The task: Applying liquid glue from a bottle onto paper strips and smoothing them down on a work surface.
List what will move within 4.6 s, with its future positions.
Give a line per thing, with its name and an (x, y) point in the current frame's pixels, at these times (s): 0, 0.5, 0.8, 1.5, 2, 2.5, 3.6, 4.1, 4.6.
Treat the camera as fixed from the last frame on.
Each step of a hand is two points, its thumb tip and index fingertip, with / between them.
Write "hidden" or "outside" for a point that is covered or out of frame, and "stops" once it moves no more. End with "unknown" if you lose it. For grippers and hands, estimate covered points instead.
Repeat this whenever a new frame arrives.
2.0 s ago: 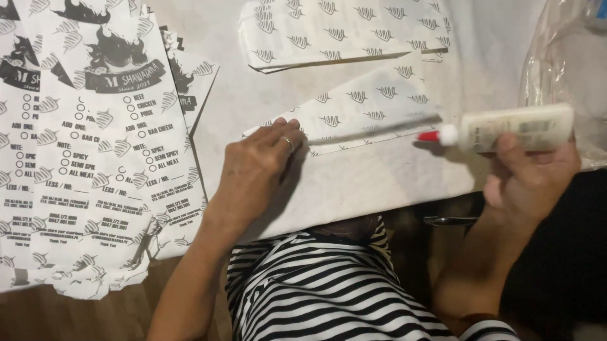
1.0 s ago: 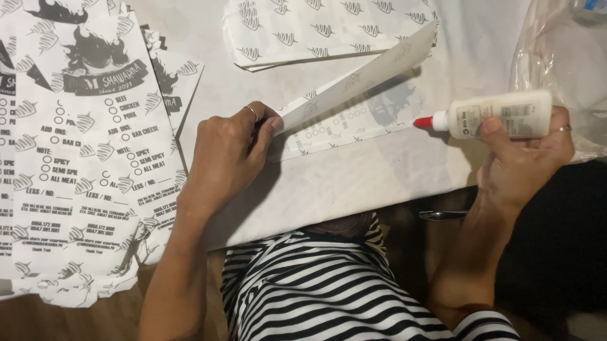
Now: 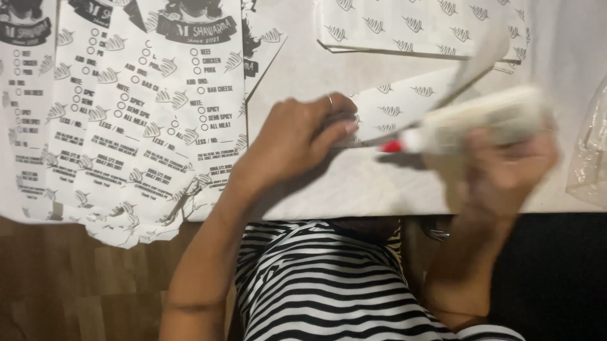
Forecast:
white glue bottle with red tip: (474, 123) (536, 141) (574, 152) (574, 152) (574, 152) (563, 152) outside (540, 153) (387, 147)
printed paper sleeve: (408, 104) (411, 111) (410, 110) (393, 198) (206, 108) stops
printed paper sleeve: (417, 24) (417, 24) (417, 24) (417, 24) (407, 115) (422, 125) (424, 122) (423, 122) (413, 101)
left hand: (353, 127)/(355, 121) (349, 159)/(368, 140) (344, 172)/(361, 138) (347, 209)/(380, 189) (172, 103)/(140, 86) (372, 153)/(380, 126) (363, 122)/(348, 126) (358, 114)/(349, 120) (351, 102)/(347, 112)
right hand: (473, 129)/(490, 119) (522, 136)/(559, 112) (382, 184)/(410, 126) (449, 73)/(460, 1) (441, 145)/(426, 94) (541, 155)/(565, 148) (585, 161)/outside (525, 153)/(564, 157) (372, 158)/(406, 144)

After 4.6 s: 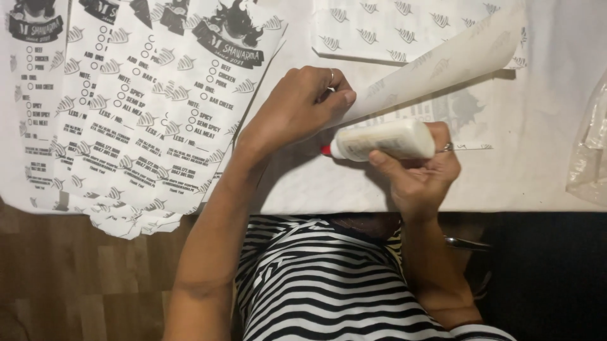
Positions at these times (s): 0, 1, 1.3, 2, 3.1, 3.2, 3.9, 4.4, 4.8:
white glue bottle with red tip: (382, 140) (557, 142) (557, 142) (557, 142) (557, 142) (557, 142) (550, 144) (559, 162) (492, 140)
printed paper sleeve: (408, 95) (410, 118) (393, 124) (419, 120) (393, 170) (340, 140) (206, 94) stops
printed paper sleeve: (403, 28) (403, 28) (403, 28) (403, 28) (408, 19) (411, 33) (411, 114) (417, 114) (418, 109)
left hand: (347, 95)/(344, 106) (337, 171)/(361, 145) (317, 168)/(311, 156) (364, 209)/(369, 149) (331, 195)/(355, 168) (280, 164)/(282, 127) (363, 136)/(365, 117) (365, 116)/(354, 121) (356, 114)/(351, 115)
right hand: (368, 151)/(401, 137) (360, 196)/(390, 138) (469, 156)/(511, 122) (427, 141)/(439, 94) (444, 60)/(428, 21) (445, 70)/(428, 41) (524, 149)/(573, 141) (551, 160)/(579, 151) (472, 142)/(519, 135)

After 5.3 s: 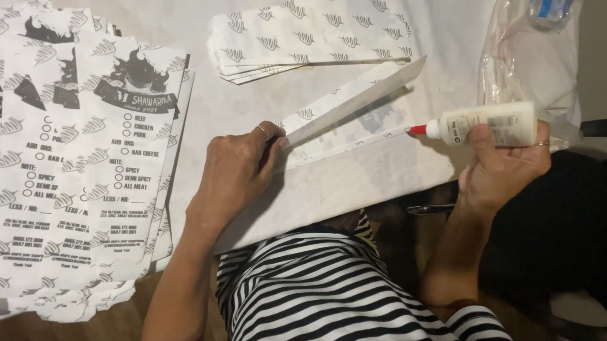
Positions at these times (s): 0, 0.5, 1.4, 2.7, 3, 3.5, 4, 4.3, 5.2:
white glue bottle with red tip: (484, 126) (382, 139) (472, 119) (464, 121) (464, 121) (464, 121) (464, 121) (464, 121) (487, 118)
printed paper sleeve: (337, 123) (336, 115) (333, 124) (336, 122) (339, 125) (324, 152) (312, 203) (275, 188) (90, 155)
printed paper sleeve: (313, 36) (313, 36) (313, 36) (313, 36) (313, 36) (313, 36) (313, 36) (318, 62) (330, 126)
left hand: (280, 138)/(275, 141) (274, 129)/(275, 137) (292, 167)/(289, 167) (257, 201)/(248, 186) (328, 162)/(316, 128) (320, 212)/(298, 154) (292, 220)/(295, 198) (189, 203)/(181, 179) (299, 164)/(294, 143)
right hand: (477, 117)/(505, 124) (379, 144)/(402, 131) (470, 105)/(502, 85) (391, 153)/(409, 123) (345, 138)/(349, 115) (341, 150)/(356, 92) (347, 73)/(340, 29) (360, 87)/(339, 64) (475, 131)/(494, 123)

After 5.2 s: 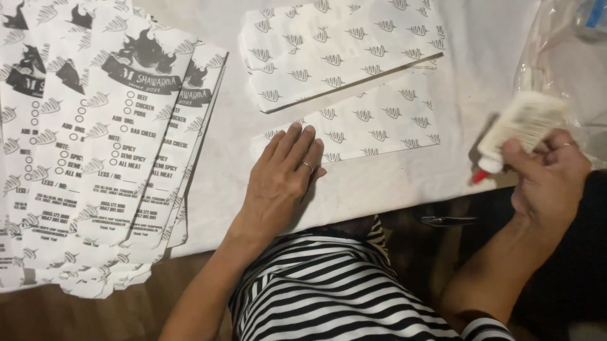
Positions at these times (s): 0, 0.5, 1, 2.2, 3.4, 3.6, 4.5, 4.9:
white glue bottle with red tip: (522, 131) (442, 155) (530, 145) (337, 147) (502, 134) (502, 134) (496, 134) (533, 139)
printed paper sleeve: (356, 128) (351, 126) (360, 121) (346, 110) (349, 134) (341, 187) (183, 145) (183, 145)
printed paper sleeve: (346, 59) (346, 59) (346, 59) (346, 59) (346, 59) (346, 59) (346, 131) (348, 128)
left hand: (322, 164)/(319, 143) (318, 149)/(310, 148) (308, 136)/(301, 141) (298, 135)/(303, 135) (327, 217)/(322, 165) (323, 226)/(311, 206) (295, 167)/(293, 145) (310, 161)/(310, 157)
right hand: (507, 144)/(528, 137) (435, 163)/(466, 149) (515, 138)/(550, 147) (344, 154)/(365, 130) (433, 140)/(458, 112) (406, 103)/(411, 63) (484, 142)/(522, 122) (510, 144)/(542, 133)

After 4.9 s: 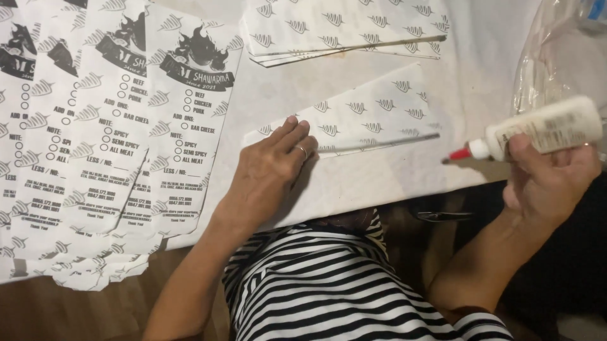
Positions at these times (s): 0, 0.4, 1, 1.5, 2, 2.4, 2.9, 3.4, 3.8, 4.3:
white glue bottle with red tip: (536, 131) (431, 140) (503, 134) (361, 146) (388, 126) (491, 130) (495, 132) (495, 132) (495, 132) (494, 126)
printed paper sleeve: (351, 118) (361, 116) (357, 113) (349, 101) (352, 103) (348, 122) (347, 121) (347, 146) (282, 127) (165, 141)
printed paper sleeve: (343, 23) (343, 23) (343, 23) (343, 23) (343, 23) (343, 23) (343, 23) (343, 23) (355, 28) (350, 122)
left hand: (314, 150)/(313, 146) (300, 127)/(293, 135) (301, 123)/(296, 132) (287, 111)/(290, 119) (303, 145)/(306, 147) (301, 163)/(318, 151) (292, 184)/(296, 149) (355, 223)/(343, 144) (233, 168)/(223, 144) (255, 139)/(258, 133)
right hand: (512, 136)/(544, 125) (418, 146)/(445, 139) (494, 134)/(523, 137) (349, 153)/(380, 136) (400, 131)/(406, 127) (512, 123)/(527, 117) (380, 174)/(404, 127) (387, 85)/(395, 33) (380, 68)/(365, 48) (476, 134)/(516, 114)

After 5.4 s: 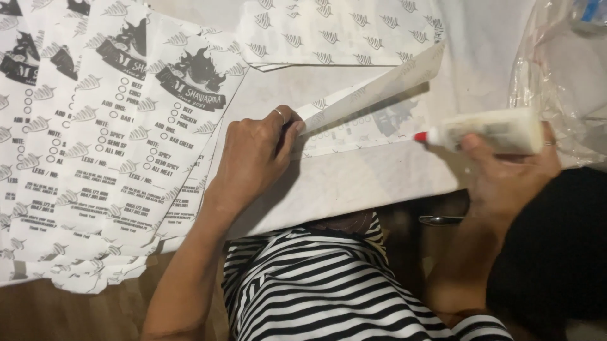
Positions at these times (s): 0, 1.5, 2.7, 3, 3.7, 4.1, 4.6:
white glue bottle with red tip: (487, 133) (468, 111) (497, 130) (497, 130) (497, 130) (492, 133) (426, 139)
printed paper sleeve: (351, 112) (336, 120) (341, 117) (343, 157) (157, 119) (168, 135) (168, 135)
printed paper sleeve: (341, 33) (341, 33) (341, 33) (341, 33) (350, 119) (348, 116) (358, 111)
left hand: (295, 122)/(290, 128) (292, 154)/(297, 147) (333, 179)/(315, 142) (331, 211)/(339, 169) (172, 128)/(172, 122) (321, 152)/(316, 127) (310, 133)/(294, 140)
right hand: (466, 129)/(517, 111) (471, 110)/(477, 98) (415, 146)/(430, 117) (412, 75)/(423, 50) (436, 147)/(415, 109) (481, 136)/(498, 128) (418, 144)/(446, 130)

